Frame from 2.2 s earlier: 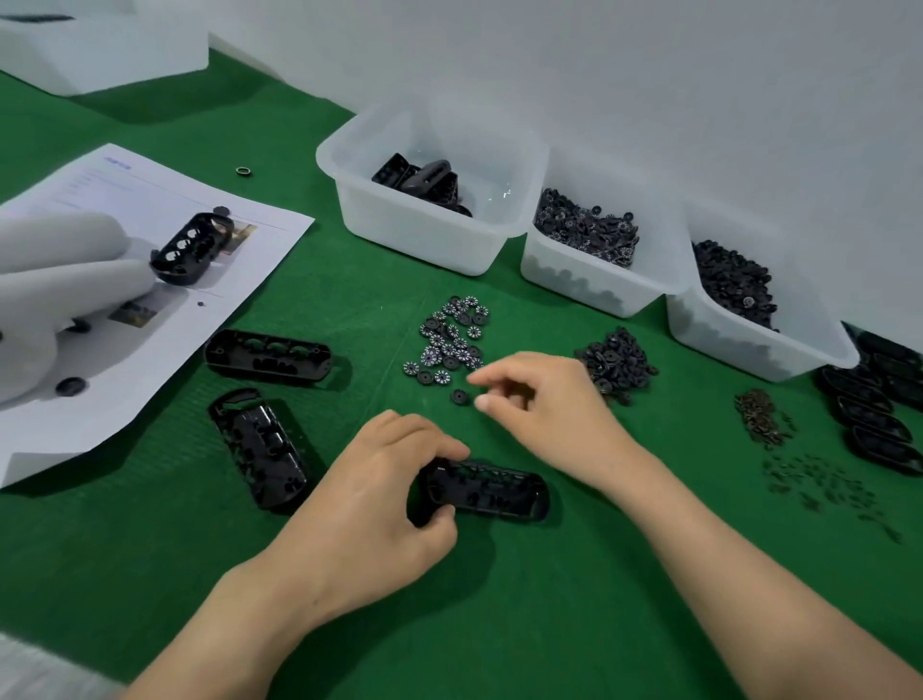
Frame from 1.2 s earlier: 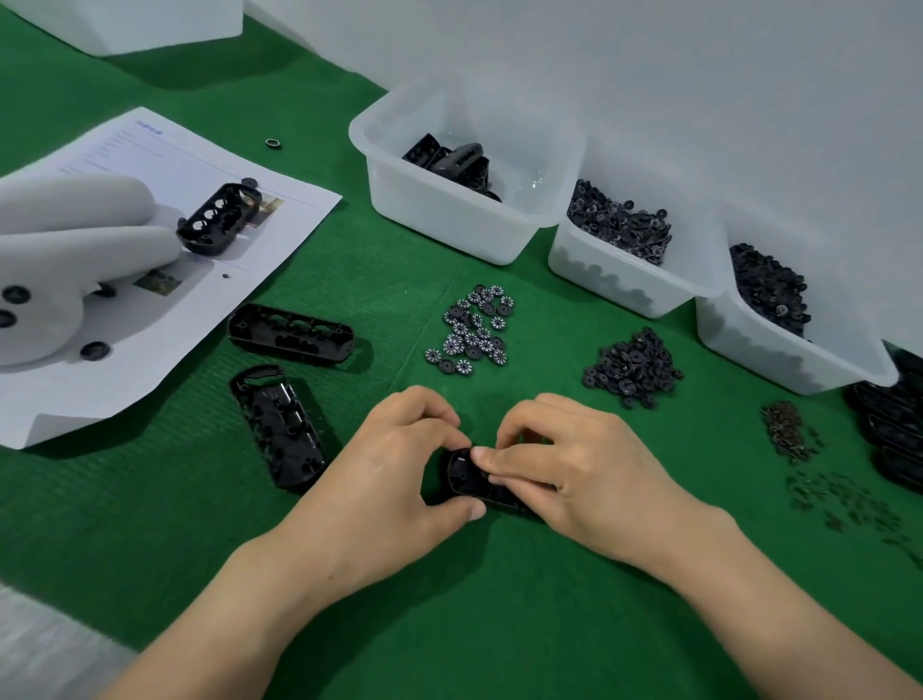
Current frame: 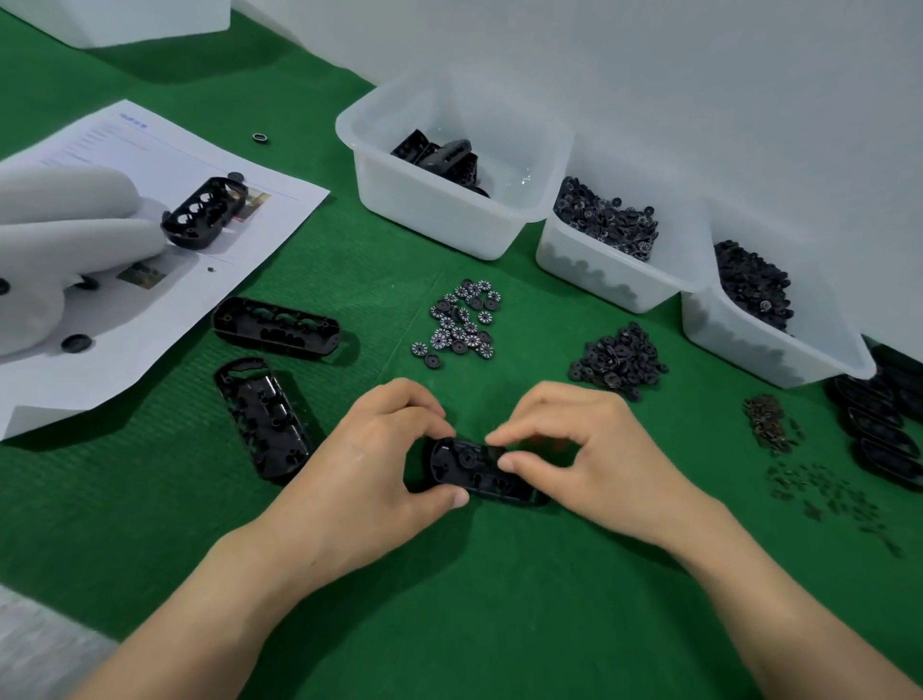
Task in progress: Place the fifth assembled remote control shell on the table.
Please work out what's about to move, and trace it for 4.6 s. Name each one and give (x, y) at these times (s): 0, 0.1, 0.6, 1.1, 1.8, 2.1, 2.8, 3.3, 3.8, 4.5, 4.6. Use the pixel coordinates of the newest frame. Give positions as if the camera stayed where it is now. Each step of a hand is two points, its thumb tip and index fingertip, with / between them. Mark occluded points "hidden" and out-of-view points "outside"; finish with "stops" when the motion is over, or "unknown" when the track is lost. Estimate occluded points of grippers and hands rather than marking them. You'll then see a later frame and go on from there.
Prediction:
black remote control shell: (487, 472) (487, 472) (486, 472) (488, 472) (489, 473) (487, 472) (536, 480) (646, 496) (635, 497) stops
small black numbered gear: hidden hidden hidden hidden hidden hidden (516, 465) (627, 479) (614, 481) hidden hidden
small black numbered gear: (493, 453) (493, 456) (487, 462) hidden hidden hidden (540, 472) (651, 489) (638, 488) hidden hidden
small black numbered gear: (433, 361) (433, 361) (433, 361) (450, 363) (519, 424) (516, 468) (562, 479) (677, 497) (662, 495) hidden hidden
small black washer: hidden hidden hidden hidden hidden hidden hidden (631, 397) (631, 435) (612, 478) (610, 478)
left hand: (478, 492)/(468, 434) (478, 492)/(467, 434) (481, 491)/(468, 436) (481, 491)/(469, 428) (478, 491)/(469, 431) (477, 493)/(467, 434) (529, 498)/(520, 437) (637, 510)/(627, 457) (625, 531)/(610, 464) (618, 527)/(600, 470) (618, 527)/(600, 470)
right hand: (496, 458)/(485, 442) (497, 462)/(483, 446) (494, 471)/(475, 456) (448, 368)/(449, 365) (513, 435)/(513, 425) (517, 476)/(508, 468) (605, 461)/(594, 456) (625, 399)/(626, 397) (635, 443)/(632, 429) (613, 487)/(607, 475) (610, 485)/(607, 477)

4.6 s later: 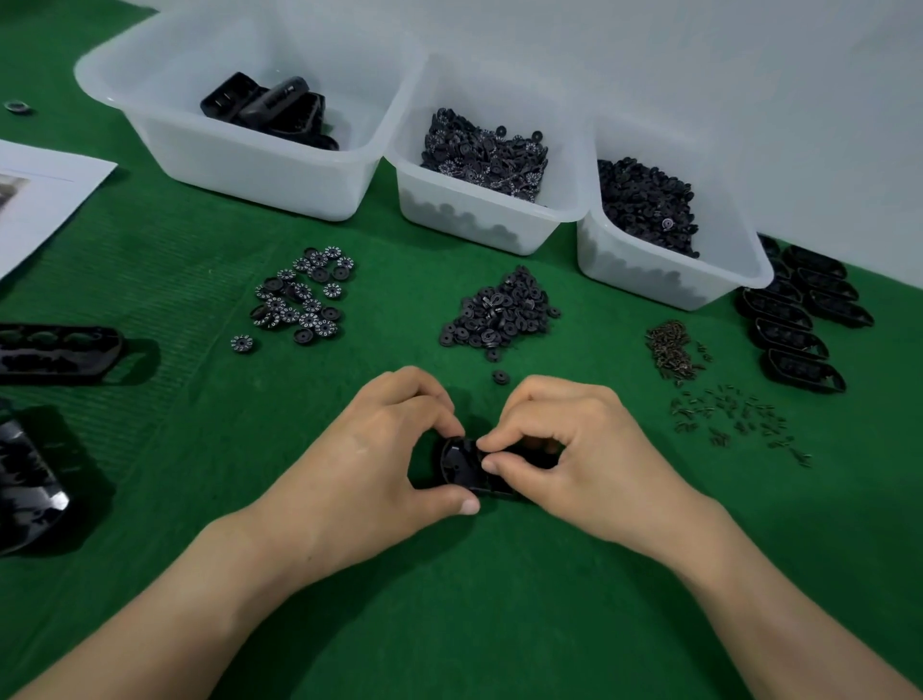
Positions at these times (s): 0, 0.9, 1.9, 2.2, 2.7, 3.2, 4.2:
black remote control shell: (502, 469) (503, 471) (502, 471) (502, 472) (504, 470) (502, 472) (535, 476)
small black washer: (480, 453) (479, 458) (478, 458) (478, 458) (480, 458) (479, 457) (514, 461)
small black washer: (500, 377) (507, 404) (502, 462) (502, 464) (504, 464) (505, 465) (545, 474)
small black washer: hidden (493, 355) (493, 355) (491, 353) (498, 377) (532, 465) (566, 479)
left hand: (489, 509)/(472, 445) (488, 505)/(474, 442) (486, 505)/(472, 445) (486, 503)/(471, 444) (486, 503)/(471, 444) (486, 505)/(472, 445) (517, 506)/(507, 448)
right hand: (482, 461)/(476, 453) (505, 415)/(499, 398) (507, 455)/(490, 436) (485, 353)/(492, 355) (492, 383)/(492, 378) (534, 471)/(524, 458) (622, 497)/(602, 484)

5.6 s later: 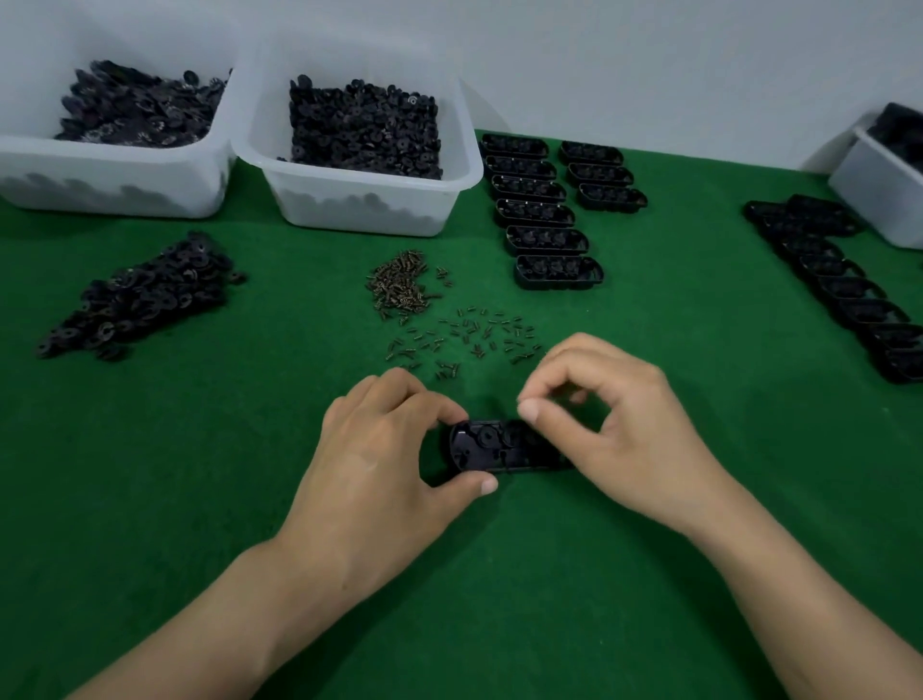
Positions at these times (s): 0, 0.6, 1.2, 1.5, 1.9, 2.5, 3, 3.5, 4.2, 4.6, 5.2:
tiny dark screw: (521, 406) (485, 430) (487, 435) (487, 436) hidden hidden hidden hidden hidden hidden hidden
tiny dark screw: hidden hidden hidden (542, 355) (514, 429) (510, 432) (512, 437) (512, 438) hidden hidden hidden
tiny dark screw: hidden hidden hidden hidden hidden hidden hidden (546, 374) (543, 377) (537, 432) (536, 432)
right hand: (519, 404)/(524, 412) (486, 431)/(487, 432) (571, 350)/(554, 343) (544, 352)/(538, 353) (513, 432)/(510, 427) (510, 436)/(508, 434) (541, 399)/(533, 400) (550, 373)/(548, 385) (540, 373)/(541, 385) (535, 437)/(535, 437) (536, 433)/(536, 434)

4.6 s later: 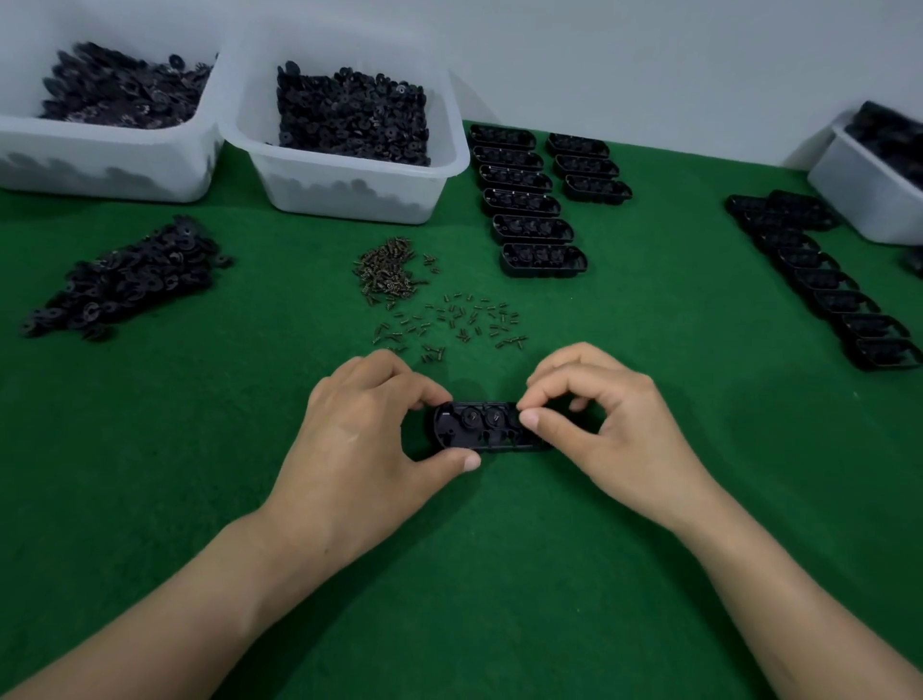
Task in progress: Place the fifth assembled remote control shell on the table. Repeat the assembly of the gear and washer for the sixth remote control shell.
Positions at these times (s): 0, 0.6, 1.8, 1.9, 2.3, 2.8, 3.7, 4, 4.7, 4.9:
black remote control shell: (496, 426) (497, 425) (505, 402) (528, 367) (622, 219) (602, 216) (597, 209) stops
left hand: (483, 454)/(455, 408) (484, 454)/(455, 409) (474, 436)/(465, 362) (489, 389)/(492, 333) (595, 132)/(583, 194) (593, 100)/(582, 183) outside outside unknown
right hand: (517, 417)/(518, 416) (519, 413)/(518, 414) (547, 428)/(550, 425) (572, 392)/(576, 389) (651, 238)/(651, 236) (634, 228)/(629, 222) (215, 425)/(209, 423) outside outside outside

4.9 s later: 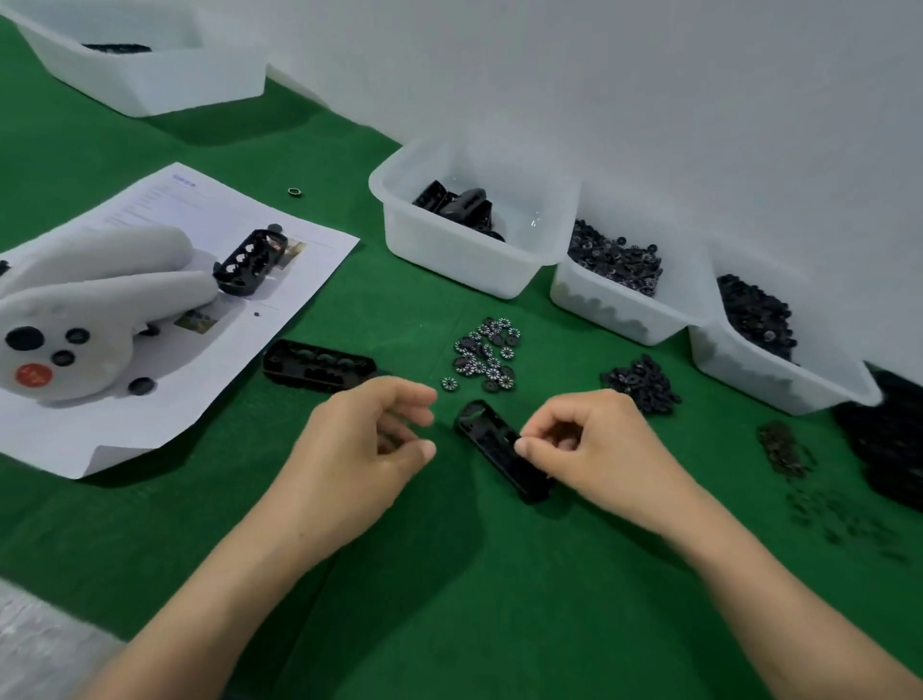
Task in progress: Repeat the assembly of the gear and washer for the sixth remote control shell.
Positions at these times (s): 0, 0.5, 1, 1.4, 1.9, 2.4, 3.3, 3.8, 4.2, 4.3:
black remote control shell: (503, 450) (527, 461) (508, 476) stops
small black numbered gear: hidden (507, 383) (501, 388) (507, 404) (490, 464) stops
small black numbered gear: hidden hidden hidden (504, 385) (504, 385) (504, 385) (513, 409) (512, 466) stops
left hand: (432, 440)/(446, 393) (554, 506)/(513, 417) (503, 502)/(489, 440) stops
right hand: (513, 446)/(523, 456) (568, 432)/(548, 409) (498, 392)/(503, 394) (502, 411)/(503, 402) (493, 468)/(479, 455) (512, 390)/(509, 386) (508, 411)/(506, 405) (518, 470)/(506, 458) (515, 447)/(497, 422) (505, 402)/(483, 372)

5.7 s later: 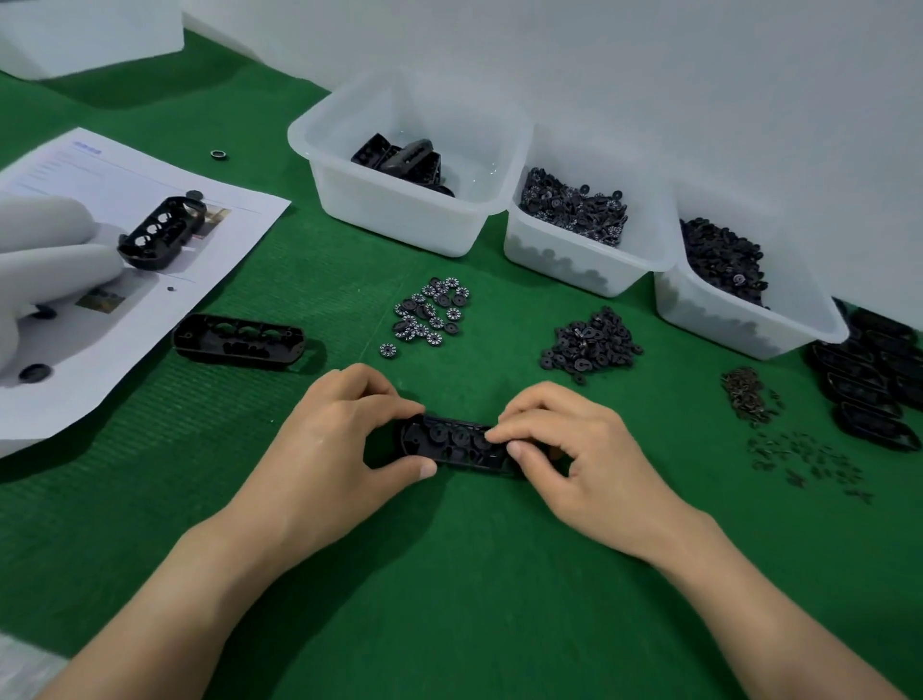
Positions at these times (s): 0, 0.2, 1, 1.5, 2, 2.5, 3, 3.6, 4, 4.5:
black remote control shell: (460, 445) (509, 454) (587, 451) stops
small black numbered gear: (438, 433) (488, 442) hidden hidden hidden hidden hidden hidden hidden hidden
small black numbered gear: (460, 437) (514, 447) hidden hidden hidden hidden hidden hidden hidden hidden
small black numbered gear: (489, 439) (532, 451) hidden hidden hidden hidden hidden hidden hidden hidden
small black washer: (580, 380) (580, 380) (574, 433) stops
small black washer: hidden hidden hidden hidden hidden (583, 378) (594, 444) stops
small black washer: hidden hidden hidden hidden hidden hidden hidden (569, 373) (565, 370) (609, 450)
left hand: (443, 463)/(431, 401) (501, 471)/(485, 400) (571, 472)/(559, 416) (576, 473)/(562, 417) (571, 473)/(560, 415) (574, 471)/(563, 410) (573, 470)/(562, 412) (574, 471)/(562, 411) (573, 472)/(562, 411) (584, 469)/(565, 411)
right hand: (507, 442)/(485, 436) (579, 417)/(574, 414) (570, 441)/(566, 431) (569, 442)/(568, 437) (571, 428)/(565, 414) (580, 385)/(577, 375) (590, 454)/(585, 443) (567, 389)/(576, 389) (558, 371)/(566, 375) (612, 456)/(601, 441)

